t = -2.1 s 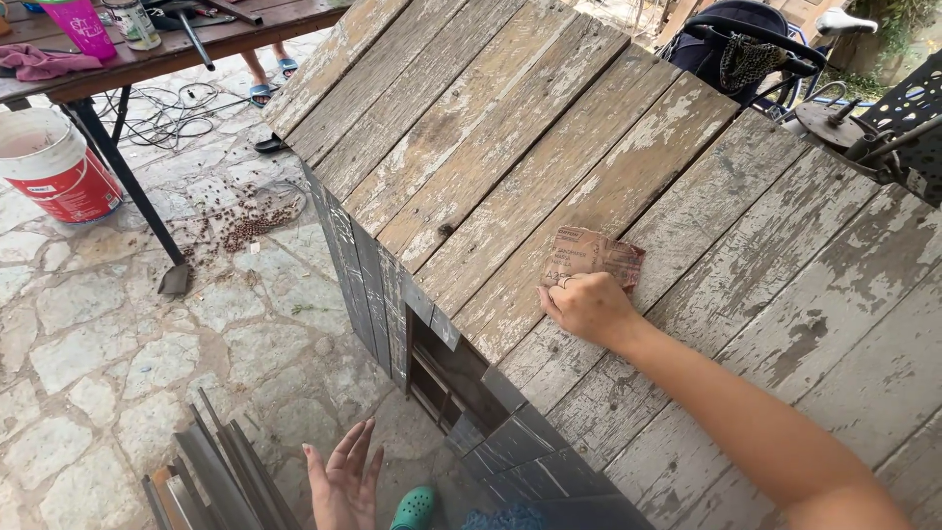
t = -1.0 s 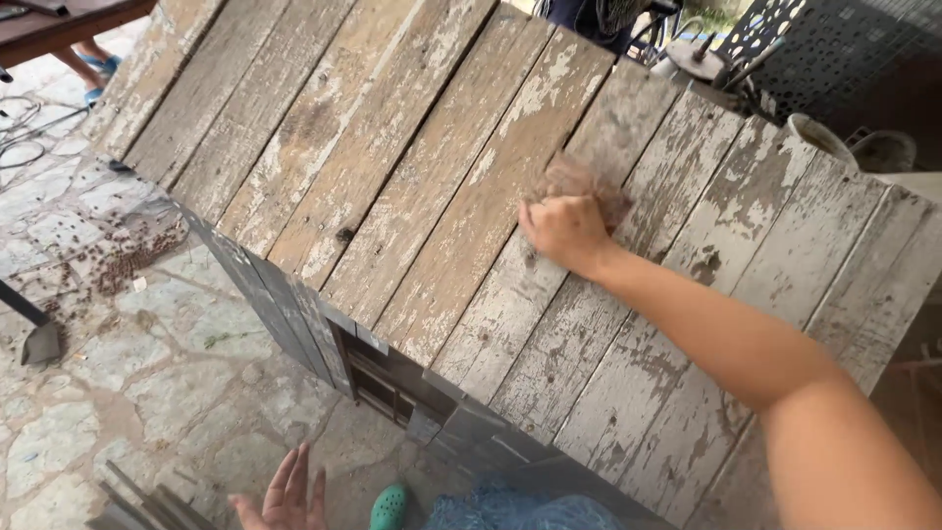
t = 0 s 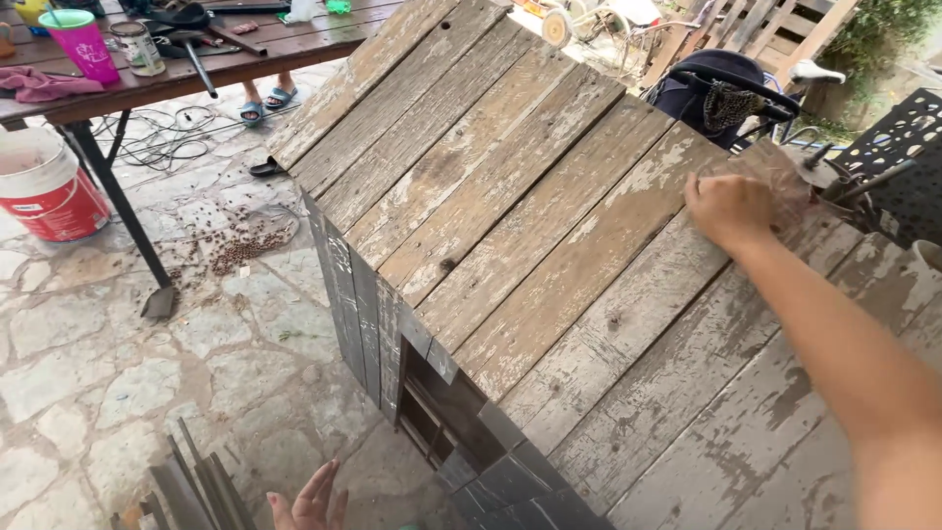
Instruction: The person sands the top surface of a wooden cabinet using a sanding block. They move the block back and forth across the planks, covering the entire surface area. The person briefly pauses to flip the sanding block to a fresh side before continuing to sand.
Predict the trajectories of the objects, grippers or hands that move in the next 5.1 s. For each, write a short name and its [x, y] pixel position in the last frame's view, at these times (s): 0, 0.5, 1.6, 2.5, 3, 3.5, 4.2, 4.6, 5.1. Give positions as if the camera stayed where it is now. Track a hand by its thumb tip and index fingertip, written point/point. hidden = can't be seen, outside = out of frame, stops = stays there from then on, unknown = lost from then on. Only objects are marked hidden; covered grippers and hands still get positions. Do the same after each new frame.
worn reddish-brown sandpaper sheet: [765, 181] [764, 188] [625, 324] [395, 311] [304, 326] [481, 217] [667, 188] [682, 207] [707, 176]
left hand: [266, 493]/[329, 469] [259, 492]/[322, 468] [379, 373]/[409, 367] [330, 320]/[336, 295] [258, 322]/[276, 320] [473, 244]/[491, 208] [696, 217]/[727, 183] [700, 229]/[743, 201] [728, 206]/[753, 176]
right hand: [707, 175]/[720, 218] [702, 184]/[717, 229] [617, 287]/[613, 325] [457, 267]/[459, 317] [366, 312]/[370, 357] [558, 404]/[519, 414] outside outside outside

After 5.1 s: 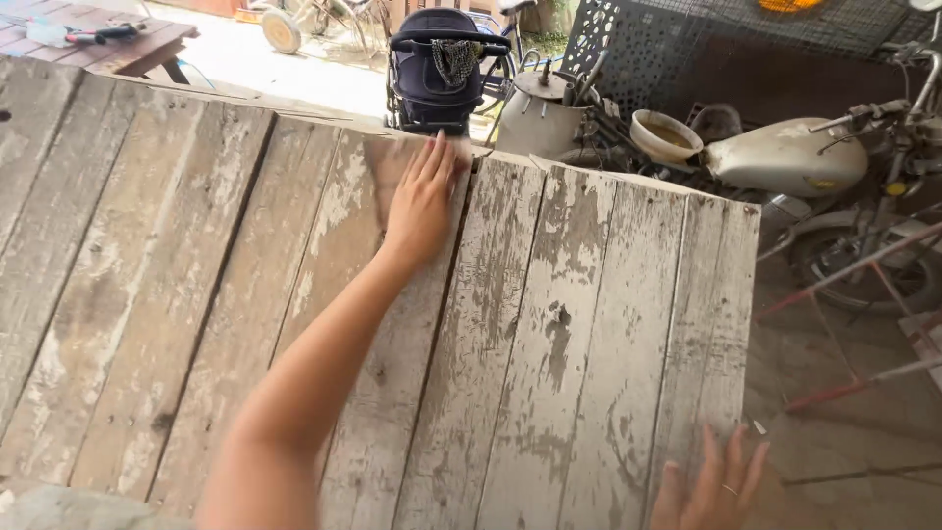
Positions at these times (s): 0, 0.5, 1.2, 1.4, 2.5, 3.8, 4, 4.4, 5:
worn reddish-brown sandpaper sheet: [408, 171] [416, 162] [377, 338] [366, 223] [369, 336] [387, 195] [405, 249] [420, 199] [413, 176]
left hand: [443, 191]/[448, 152] [428, 198]/[465, 146] [379, 367]/[436, 308] [383, 257]/[409, 208] [382, 372]/[417, 315] [423, 221]/[432, 173] [425, 274]/[455, 226] [435, 231]/[464, 179] [435, 196]/[462, 155]

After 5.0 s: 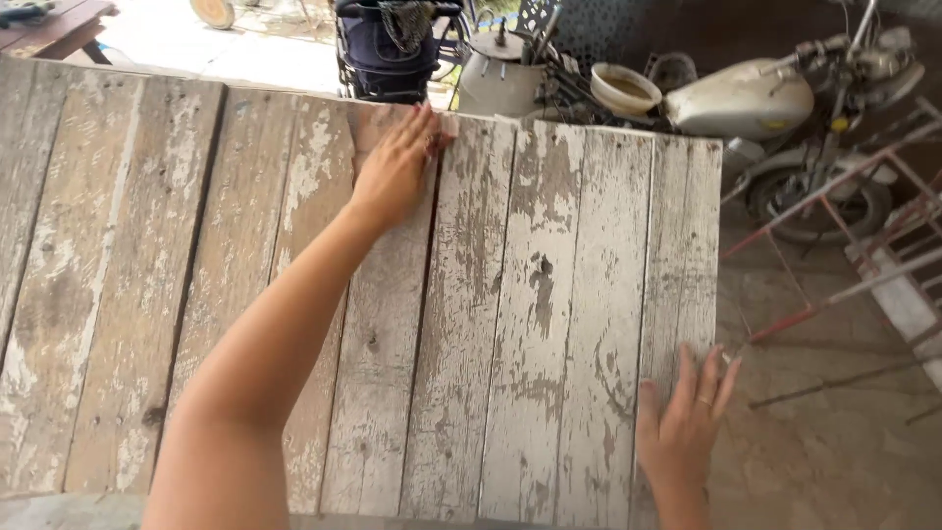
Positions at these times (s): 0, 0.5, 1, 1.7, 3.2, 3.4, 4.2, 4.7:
worn reddish-brown sandpaper sheet: [390, 138] [378, 279] [379, 300] [384, 214] [392, 279] [378, 303] [388, 286] [398, 220]
left hand: [414, 158]/[437, 113] [399, 305]/[420, 249] [385, 332]/[412, 278] [422, 234]/[398, 185] [408, 315]/[429, 263] [417, 333]/[407, 276] [428, 303]/[416, 251] [442, 244]/[426, 193]
right hand: [647, 381]/[683, 346] [653, 392]/[687, 357] [655, 385]/[686, 353] [650, 384]/[681, 353] [651, 382]/[683, 349] [651, 385]/[684, 350] [660, 390]/[688, 353] [665, 392]/[688, 354]

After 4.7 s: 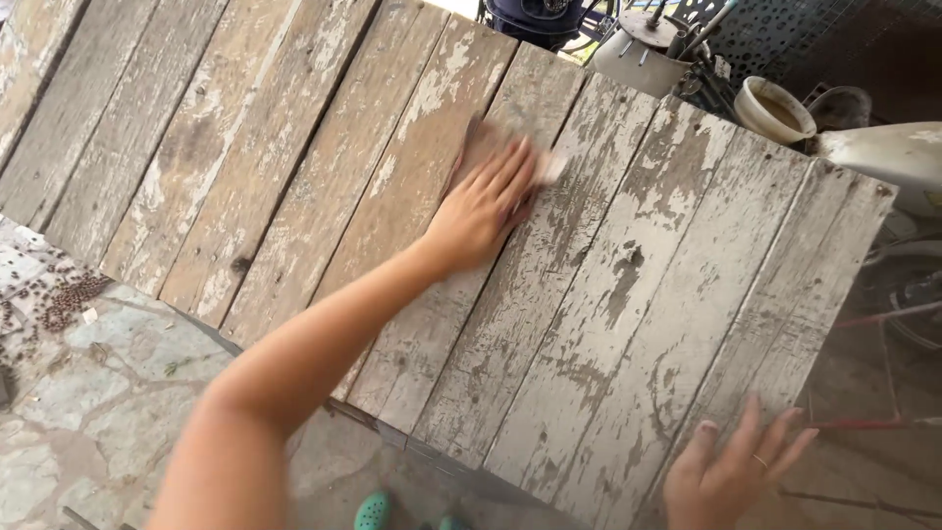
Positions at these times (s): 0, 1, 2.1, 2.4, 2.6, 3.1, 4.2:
worn reddish-brown sandpaper sheet: [497, 165] [546, 101] [427, 122] [495, 123] [516, 69] [532, 105] [500, 197]
left hand: [531, 201]/[533, 146] [561, 140]/[587, 95] [420, 118]/[432, 134] [507, 164]/[534, 112] [543, 102]/[553, 54] [558, 131]/[578, 84] [491, 192]/[494, 186]
right hand: [713, 424]/[753, 397] [709, 436]/[749, 408] [697, 434]/[744, 409] [689, 421]/[741, 403] [689, 421]/[742, 406] [686, 423]/[741, 404] [693, 450]/[720, 409]

